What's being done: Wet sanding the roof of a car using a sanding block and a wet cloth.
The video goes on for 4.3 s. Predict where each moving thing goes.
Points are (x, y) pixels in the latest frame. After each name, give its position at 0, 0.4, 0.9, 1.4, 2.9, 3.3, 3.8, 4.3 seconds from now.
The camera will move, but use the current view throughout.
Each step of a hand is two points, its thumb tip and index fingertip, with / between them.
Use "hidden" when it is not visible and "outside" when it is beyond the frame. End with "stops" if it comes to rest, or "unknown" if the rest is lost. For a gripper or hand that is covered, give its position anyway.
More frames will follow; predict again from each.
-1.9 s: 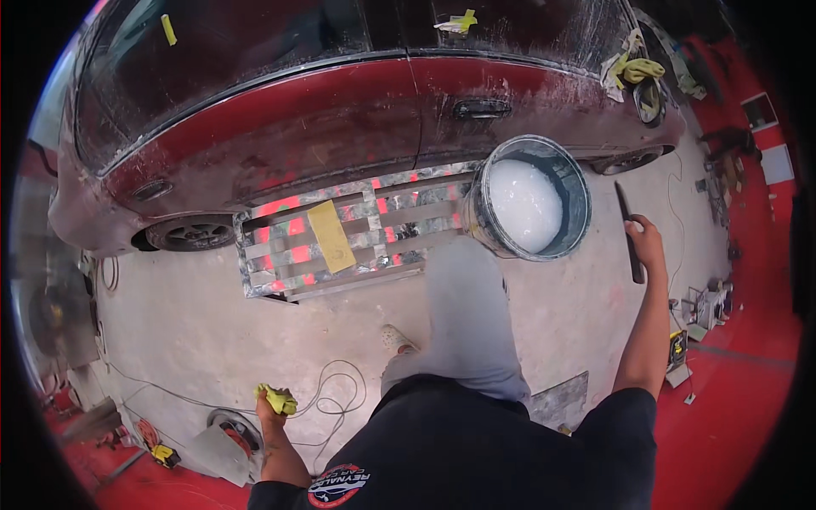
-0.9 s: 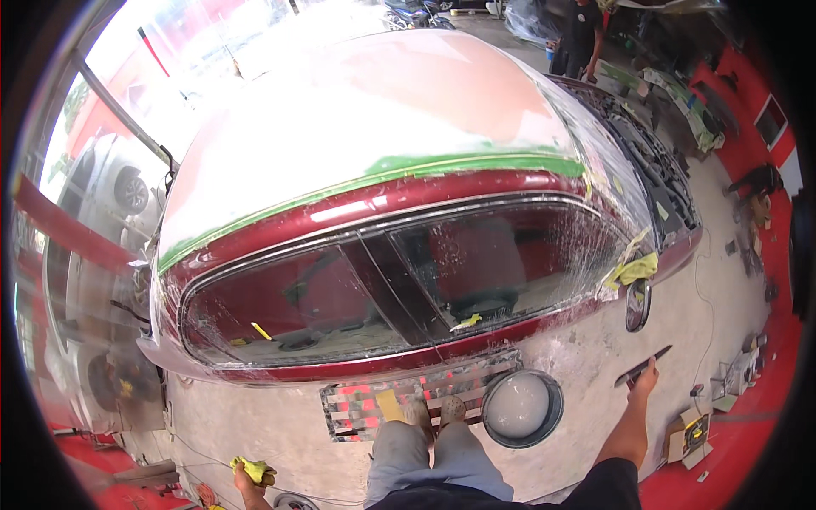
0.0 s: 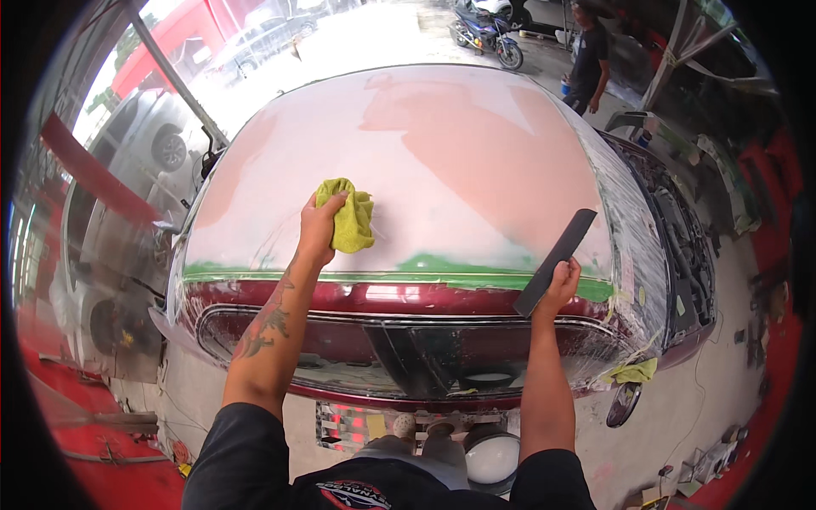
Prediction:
yellow-green cloth: (347, 214) (409, 172) (466, 150) (495, 218) (438, 132) (443, 123) (509, 144) (384, 167)
long black sanding block: (556, 263) (544, 267) (540, 270) (555, 281) (555, 283) (558, 282) (521, 203) (505, 194)
left hand: (346, 188)/(344, 184) (424, 163)/(394, 136) (479, 144)/(463, 128) (493, 216)/(497, 193) (441, 137)/(440, 117) (454, 138)/(447, 128) (505, 150)/(500, 136) (403, 187)/(390, 161)
right hand: (563, 259)/(565, 252) (547, 268)/(553, 258) (543, 276)/(550, 265) (563, 285)/(562, 278) (561, 289)/(557, 285) (565, 288)/(562, 283) (514, 208)/(528, 189) (488, 208)/(503, 183)

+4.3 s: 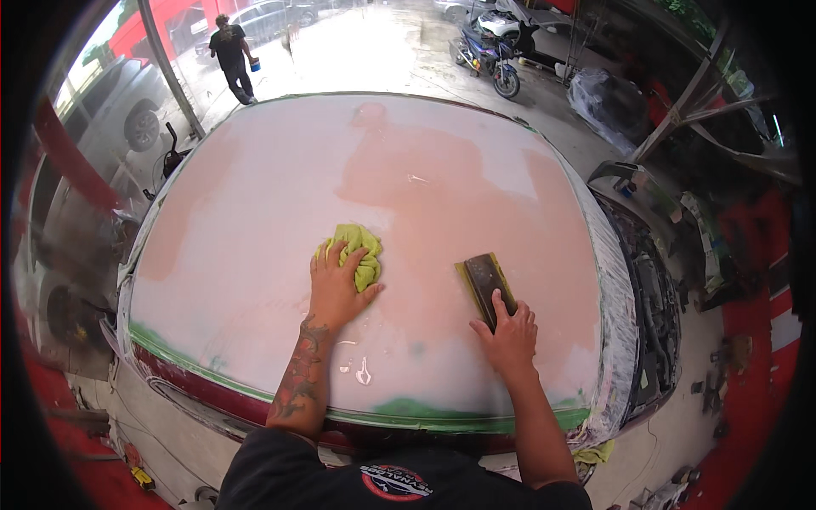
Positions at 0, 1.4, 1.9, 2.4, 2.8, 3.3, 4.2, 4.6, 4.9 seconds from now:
long black sanding block: (496, 303) (479, 342) (481, 289) (496, 216) (469, 249) (454, 325) (566, 259) (527, 314) (550, 265)
right hand: (474, 319)/(495, 289) (472, 355)/(482, 329) (474, 304)/(485, 280) (488, 230)/(501, 215) (464, 265)/(473, 240) (453, 339)/(461, 308) (558, 273)/(570, 259) (522, 330)/(535, 307) (543, 276)/(554, 260)

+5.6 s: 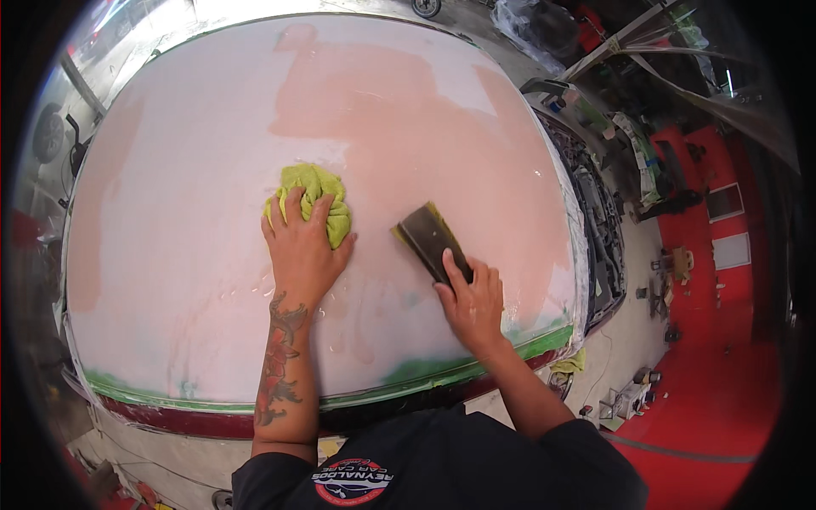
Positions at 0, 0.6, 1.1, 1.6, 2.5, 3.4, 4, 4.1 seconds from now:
long black sanding block: (445, 258) (416, 259) (410, 209) (421, 140) (434, 189) (459, 190) (463, 233) (463, 254)
right hand: (440, 276)/(448, 241) (417, 278)/(418, 240) (408, 231)/(412, 197) (414, 162)/(425, 138) (435, 210)/(441, 177) (453, 214)/(463, 185) (467, 247)/(479, 217) (457, 280)/(469, 247)

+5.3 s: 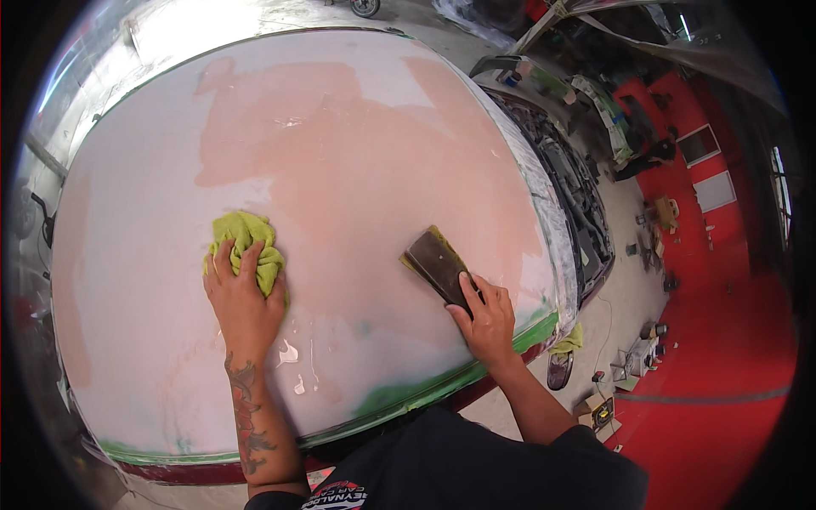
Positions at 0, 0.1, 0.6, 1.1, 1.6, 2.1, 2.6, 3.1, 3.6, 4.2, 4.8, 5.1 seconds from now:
yellow-green cloth: (245, 251) (244, 252) (245, 252) (250, 251) (244, 257) (256, 247) (260, 245) (262, 245) (259, 245) (263, 247) (263, 248) (255, 251)
long black sanding block: (453, 279) (457, 251) (432, 284) (390, 264) (345, 209) (334, 166) (342, 119) (374, 103) (375, 126) (378, 124) (367, 129) (362, 172)
left hand: (273, 276)/(256, 243) (273, 278)/(255, 246) (277, 274)/(262, 242) (283, 272)/(266, 242) (282, 276)/(264, 247) (292, 268)/(273, 240) (297, 267)/(281, 239) (299, 268)/(283, 238) (299, 268)/(281, 237) (304, 270)/(285, 237) (303, 269)/(284, 237) (291, 269)/(274, 239)
right hand: (450, 306)/(464, 275) (455, 276)/(467, 245) (431, 311)/(440, 277) (395, 298)/(395, 259) (349, 240)/(351, 205) (332, 188)/(336, 157) (340, 137)/(349, 111) (371, 116)/(383, 96) (379, 141)/(383, 116) (382, 142)/(389, 117) (370, 149)/(379, 123) (364, 196)/(368, 164)

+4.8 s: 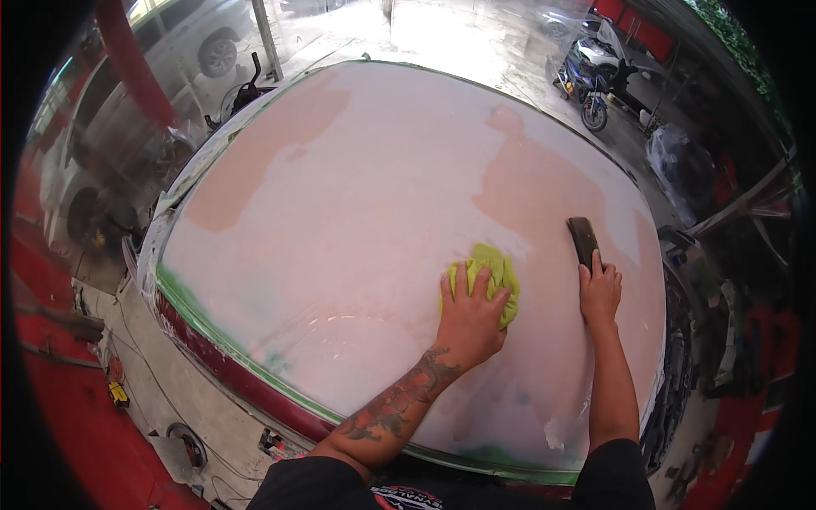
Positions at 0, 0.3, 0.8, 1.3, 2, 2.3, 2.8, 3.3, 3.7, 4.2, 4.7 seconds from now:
long black sanding block: (588, 251) (570, 281) (592, 240) (594, 231) (592, 241) (560, 317) (555, 320) (564, 287) (601, 242) (593, 269) (565, 335)
right hand: (582, 268)/(597, 252) (560, 299)/(577, 278) (584, 252)/(598, 240) (589, 243)/(601, 230) (588, 255)/(600, 241) (552, 338)/(569, 310) (548, 342)/(564, 313) (556, 306)/(572, 283) (594, 250)/(608, 237) (588, 285)/(603, 267) (560, 352)/(578, 324)

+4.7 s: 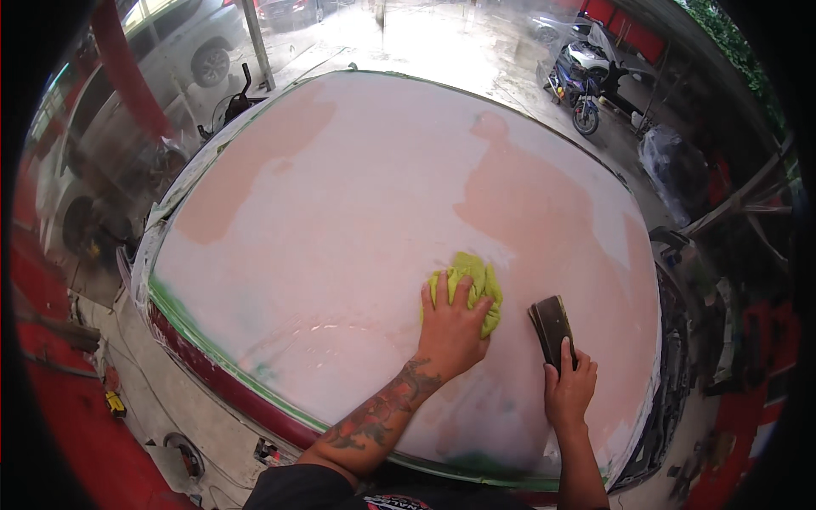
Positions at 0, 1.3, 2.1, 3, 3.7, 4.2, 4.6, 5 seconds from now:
long black sanding block: (557, 344) (578, 314) (594, 259) (549, 332) (587, 283) (557, 348) (571, 347) (629, 304)
left hand: (483, 329)/(488, 298) (482, 330)/(487, 298) (491, 328)/(498, 296) (481, 332)/(487, 300) (482, 328)/(488, 299) (469, 325)/(473, 294) (466, 322)/(473, 293) (475, 325)/(483, 295)
right hand: (552, 361)/(570, 333) (574, 334)/(589, 311) (589, 274)/(603, 258) (543, 356)/(559, 325) (580, 299)/(596, 281) (549, 372)/(567, 343) (565, 365)/(583, 340) (621, 317)/(635, 306)

